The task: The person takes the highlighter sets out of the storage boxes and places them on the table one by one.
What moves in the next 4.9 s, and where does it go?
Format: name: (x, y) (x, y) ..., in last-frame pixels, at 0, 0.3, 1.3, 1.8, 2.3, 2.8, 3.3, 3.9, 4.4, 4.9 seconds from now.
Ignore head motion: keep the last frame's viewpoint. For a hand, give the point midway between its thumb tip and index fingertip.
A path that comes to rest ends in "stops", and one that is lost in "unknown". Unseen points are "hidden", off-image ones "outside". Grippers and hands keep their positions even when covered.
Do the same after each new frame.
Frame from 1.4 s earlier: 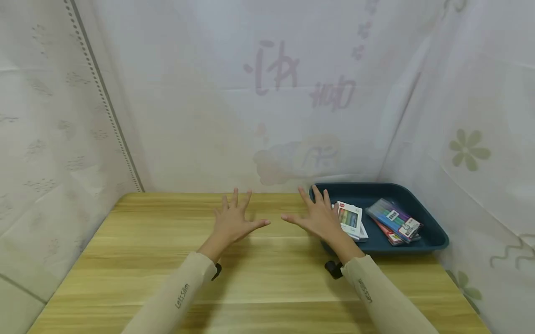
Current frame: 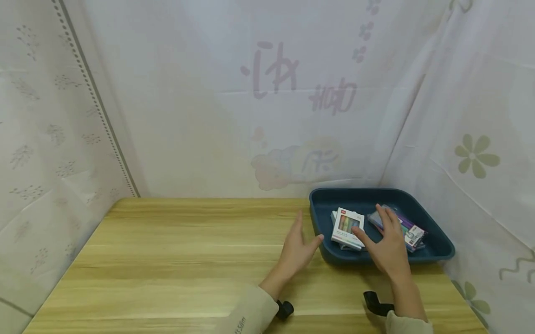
dark teal plastic tray: (380, 225) (380, 225) (377, 226) (374, 227) (370, 227) (365, 227) (360, 225) (350, 223) (344, 223) (338, 222)
white highlighter box with window: (349, 227) (349, 227) (348, 227) (345, 229) (341, 228) (335, 228) (329, 227) (320, 225) (315, 225) (308, 223)
white highlighter box with red sticker: (351, 243) (351, 243) (364, 238) (361, 240) (357, 239) (351, 239) (345, 238) (336, 237) (330, 237) (324, 236)
left hand: (321, 222) (330, 228) (334, 233) (329, 233) (325, 233) (319, 233) (312, 231) (303, 229) (297, 229) (290, 229)
right hand: (378, 217) (391, 218) (434, 233) (429, 237) (434, 238) (431, 241) (425, 242) (415, 240) (409, 240) (402, 239)

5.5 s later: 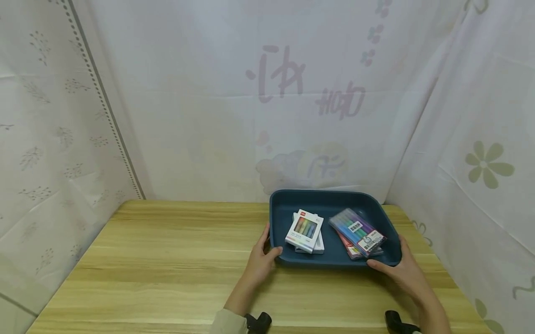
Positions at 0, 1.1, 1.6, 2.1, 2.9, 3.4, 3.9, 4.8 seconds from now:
dark teal plastic tray: (333, 228) (311, 225) (303, 225) stops
white highlighter box with window: (304, 229) (286, 227) (278, 227) stops
white highlighter box with red sticker: (318, 243) (302, 241) (302, 245) (296, 245) (289, 243) (290, 236) (289, 240) (291, 241)
left hand: (285, 235) (264, 232) (255, 233) (249, 233) (249, 232) (250, 232) (250, 228) (278, 214)
right hand: (399, 246) (375, 242) (365, 243) (359, 243) (363, 242) stops

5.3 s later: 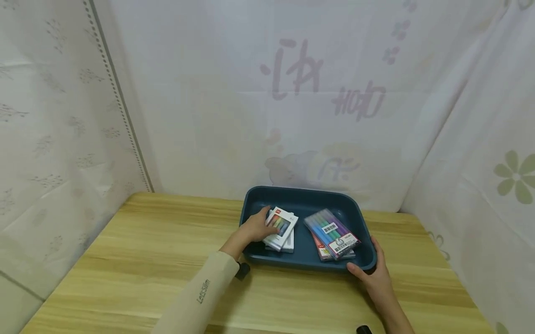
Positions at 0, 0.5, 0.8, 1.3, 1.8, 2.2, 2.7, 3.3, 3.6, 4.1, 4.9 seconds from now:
white highlighter box with window: (280, 227) (278, 227) (280, 227) (281, 228) (277, 216) (257, 210) (232, 211) (218, 208) (217, 212) (222, 219) (230, 224)
left hand: (284, 218) (284, 219) (284, 220) (288, 218) (282, 207) (259, 201) (234, 202) (219, 202) (218, 206) (223, 214) (232, 218)

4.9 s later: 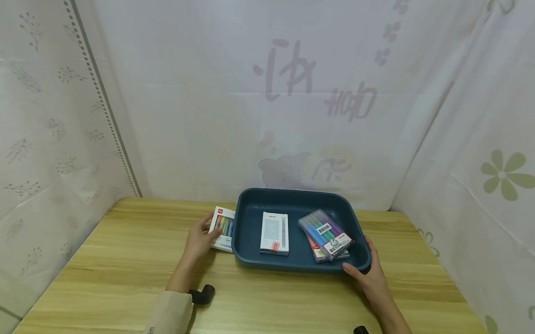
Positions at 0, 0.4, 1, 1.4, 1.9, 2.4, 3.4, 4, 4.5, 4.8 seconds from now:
left hand: (226, 222) (227, 223) (228, 226) (229, 226) (228, 227) (228, 228) (229, 223) (251, 218) (277, 221) (281, 222)

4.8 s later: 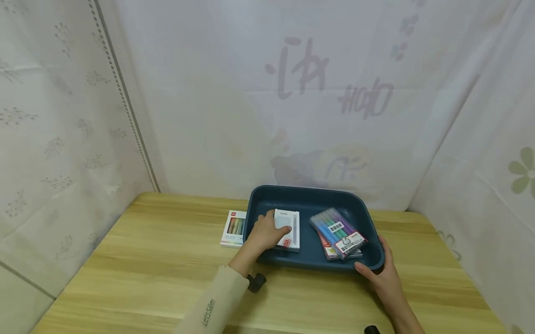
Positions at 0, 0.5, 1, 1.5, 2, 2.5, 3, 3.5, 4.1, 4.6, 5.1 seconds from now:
white highlighter box with red sticker: (287, 230) (287, 230) (286, 230) (287, 230) (287, 229) (288, 230) (288, 230) (288, 231) (286, 224) (279, 217) (260, 218)
left hand: (291, 219) (292, 220) (291, 223) (294, 223) (295, 222) (297, 222) (295, 220) (295, 218) (292, 210) (284, 203) (263, 202)

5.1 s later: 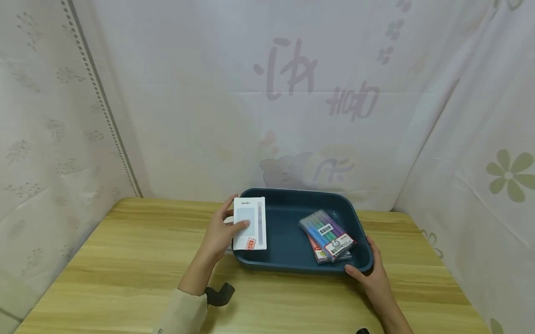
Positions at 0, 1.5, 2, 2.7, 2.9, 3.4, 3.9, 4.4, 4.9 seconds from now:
white highlighter box with red sticker: (250, 223) (213, 209) (207, 210) (199, 219) (198, 221) (199, 224) stops
left hand: (252, 206) (212, 195) (207, 199) (200, 206) (200, 208) (201, 211) (202, 216) (202, 217) (205, 221)

